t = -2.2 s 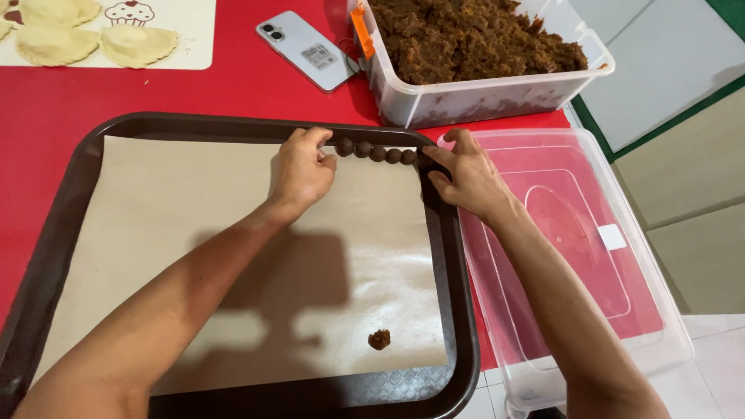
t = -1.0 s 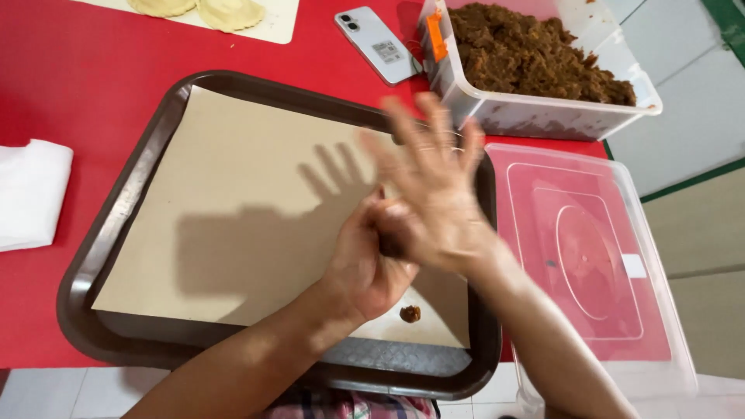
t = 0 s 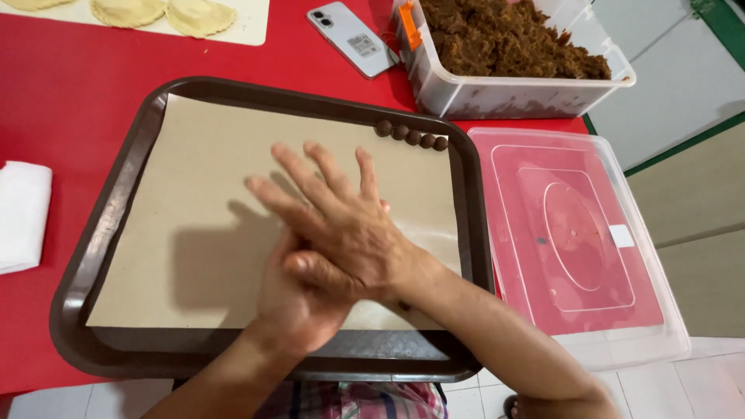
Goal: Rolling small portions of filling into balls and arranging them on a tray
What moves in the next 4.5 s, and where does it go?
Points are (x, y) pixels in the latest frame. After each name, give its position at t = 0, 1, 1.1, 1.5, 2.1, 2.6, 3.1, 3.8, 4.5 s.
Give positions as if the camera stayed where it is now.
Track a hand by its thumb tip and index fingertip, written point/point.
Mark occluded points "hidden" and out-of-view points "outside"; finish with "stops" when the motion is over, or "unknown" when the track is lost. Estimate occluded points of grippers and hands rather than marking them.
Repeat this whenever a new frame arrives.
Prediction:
small brown filling ball: hidden hidden hidden hidden (438, 169) (454, 145) (462, 144) (455, 144) (455, 144)
brown filling ball: (384, 128) (384, 128) (384, 128) (384, 128) (384, 128) (385, 127) (383, 132) (404, 198) (400, 222)
left hand: (302, 214)/(351, 183) (310, 202)/(345, 172) (335, 215)/(353, 162) (324, 212)/(353, 225) (372, 179)/(374, 186) (384, 142)/(380, 112) (386, 139)/(380, 127) (401, 201)/(399, 187) (397, 213)/(402, 212)
right hand: (271, 287)/(245, 201) (283, 265)/(250, 190) (284, 259)/(254, 176) (324, 256)/(310, 203) (431, 185)/(430, 164) (456, 157)/(455, 128) (471, 158)/(471, 135) (408, 206)/(404, 186) (411, 221)/(404, 215)

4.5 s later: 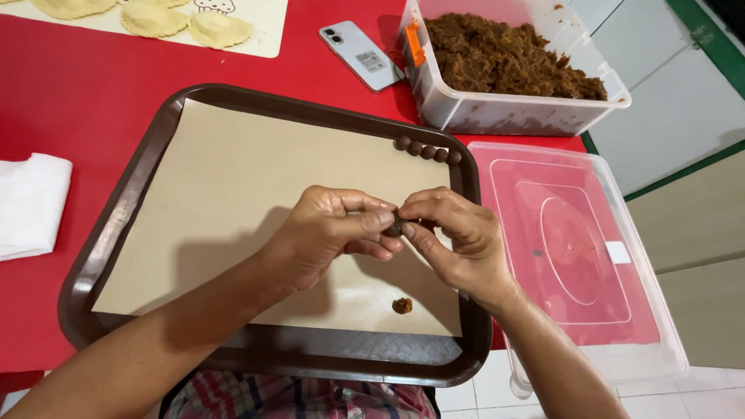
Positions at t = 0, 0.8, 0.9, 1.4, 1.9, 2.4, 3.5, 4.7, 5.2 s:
brown filling ball: (393, 225) (392, 221) (391, 221) (379, 220) (373, 226) (370, 228) (359, 232) (285, 233) hidden
left hand: (391, 215)/(397, 216) (392, 216)/(399, 213) (392, 213)/(400, 212) (381, 204)/(396, 229) (381, 209)/(393, 238) (378, 208)/(394, 226) (376, 217)/(383, 244) (270, 193)/(330, 186) (252, 198)/(306, 169)
right hand: (403, 224)/(397, 217) (399, 226)/(397, 212) (399, 225)/(396, 213) (394, 227)/(390, 213) (389, 232)/(385, 218) (387, 230)/(381, 222) (380, 227)/(373, 225) (422, 115)/(411, 100) (259, 283)/(211, 214)

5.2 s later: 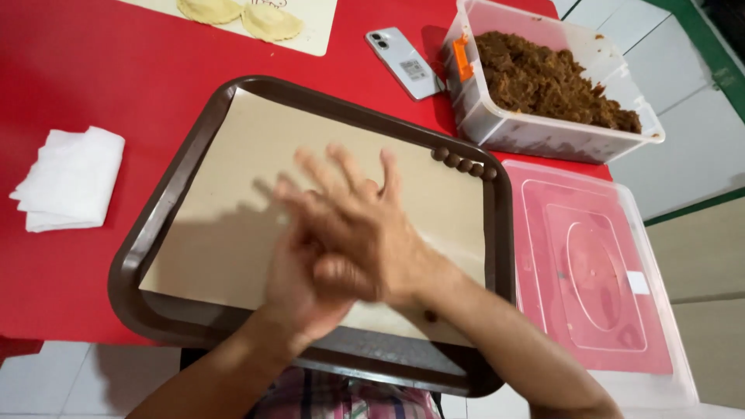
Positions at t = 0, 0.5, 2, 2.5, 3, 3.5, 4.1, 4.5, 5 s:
left hand: (315, 195)/(364, 172) (335, 199)/(398, 188) (323, 245)/(318, 193) (394, 210)/(392, 211) (423, 155)/(425, 139) (420, 159)/(425, 144) (424, 157)/(429, 139) (413, 165)/(411, 145) (324, 232)/(330, 215)
right hand: (313, 278)/(276, 207) (302, 289)/(272, 199) (326, 241)/(311, 168) (470, 118)/(472, 88) (492, 93)/(518, 77) (498, 95)/(507, 92) (500, 105)/(506, 92) (515, 104)/(508, 104) (514, 105)/(512, 107)

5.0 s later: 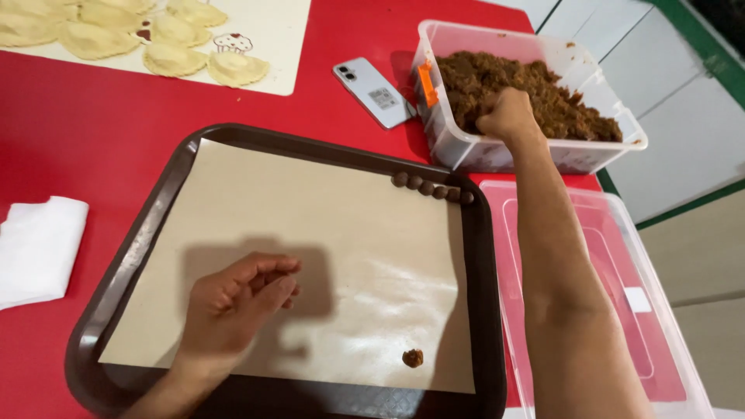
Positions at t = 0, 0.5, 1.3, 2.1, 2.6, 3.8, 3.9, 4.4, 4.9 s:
portion of brown filling: hidden (512, 112) (513, 117) (291, 291) (309, 295) hidden hidden (295, 304) (298, 303)
left hand: (288, 285)/(295, 265) (267, 276)/(280, 267) (264, 265)/(281, 258) (291, 236)/(323, 238) (283, 240)/(331, 239) (260, 285)/(303, 235) (275, 315)/(248, 254) (251, 245)/(323, 218) (246, 243)/(322, 211)
right hand: (490, 123)/(489, 125) (499, 96)/(499, 104) (510, 102)/(513, 104) (288, 307)/(282, 299) (313, 300)/(296, 287) outside/(186, 314) (242, 359)/(210, 263) (338, 229)/(323, 202) (341, 275)/(325, 258)

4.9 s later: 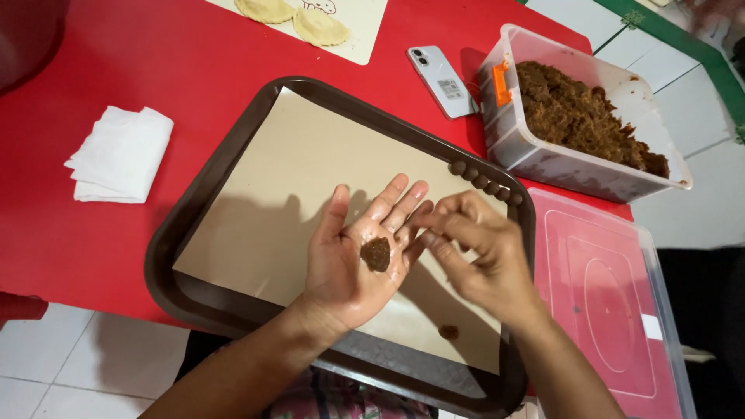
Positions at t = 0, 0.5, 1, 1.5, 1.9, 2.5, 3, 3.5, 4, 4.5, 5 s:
portion of brown filling: (375, 254) (375, 254) (348, 251) (340, 250) (343, 251) (343, 250) (351, 249) (367, 255) (364, 252) (388, 263) hidden
left hand: (342, 187)/(411, 175) (351, 192)/(410, 185) (351, 204)/(379, 205) (343, 206)/(370, 211) (345, 206)/(372, 215) (344, 204)/(373, 214) (342, 198)/(388, 202) (348, 195)/(404, 197) (366, 220)/(407, 192) (366, 211)/(406, 217) (365, 201)/(402, 177)
right hand: (425, 235)/(414, 216) (399, 254)/(392, 241) (512, 139)/(509, 131) (532, 121)/(527, 116) (537, 122)/(531, 114) (547, 118)/(535, 113) (511, 134)/(506, 124) (373, 268)/(367, 251) (375, 258)/(371, 251) (391, 208)/(390, 236) (344, 255)/(309, 195)

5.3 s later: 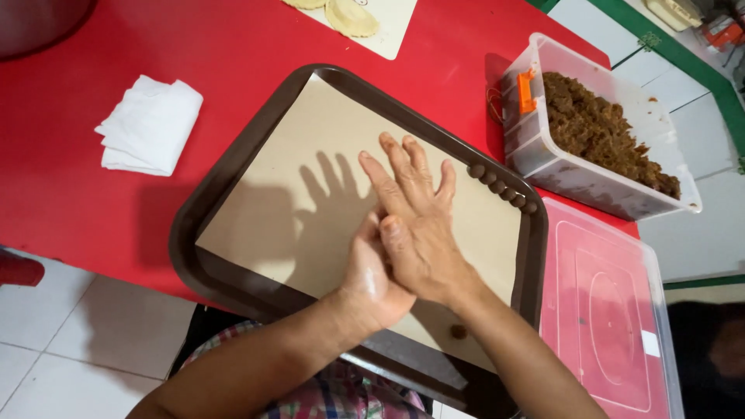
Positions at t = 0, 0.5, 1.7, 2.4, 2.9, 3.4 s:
left hand: (387, 193)/(421, 156) (390, 191)/(431, 180) (369, 292)/(313, 182) (391, 195)/(419, 178) (363, 216)/(374, 164) (374, 196)/(422, 207)
right hand: (376, 231)/(355, 172) (372, 271)/(310, 189) (394, 225)/(368, 175) (367, 226)/(367, 155) (354, 277)/(321, 181) (463, 165)/(444, 129)

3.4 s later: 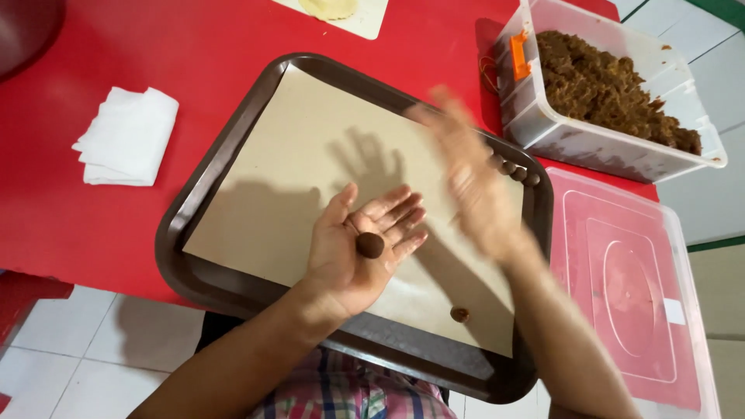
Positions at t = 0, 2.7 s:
left hand: (354, 188)/(407, 193) (295, 255)/(268, 167)
right hand: (434, 146)/(417, 109) (390, 199)/(375, 153)

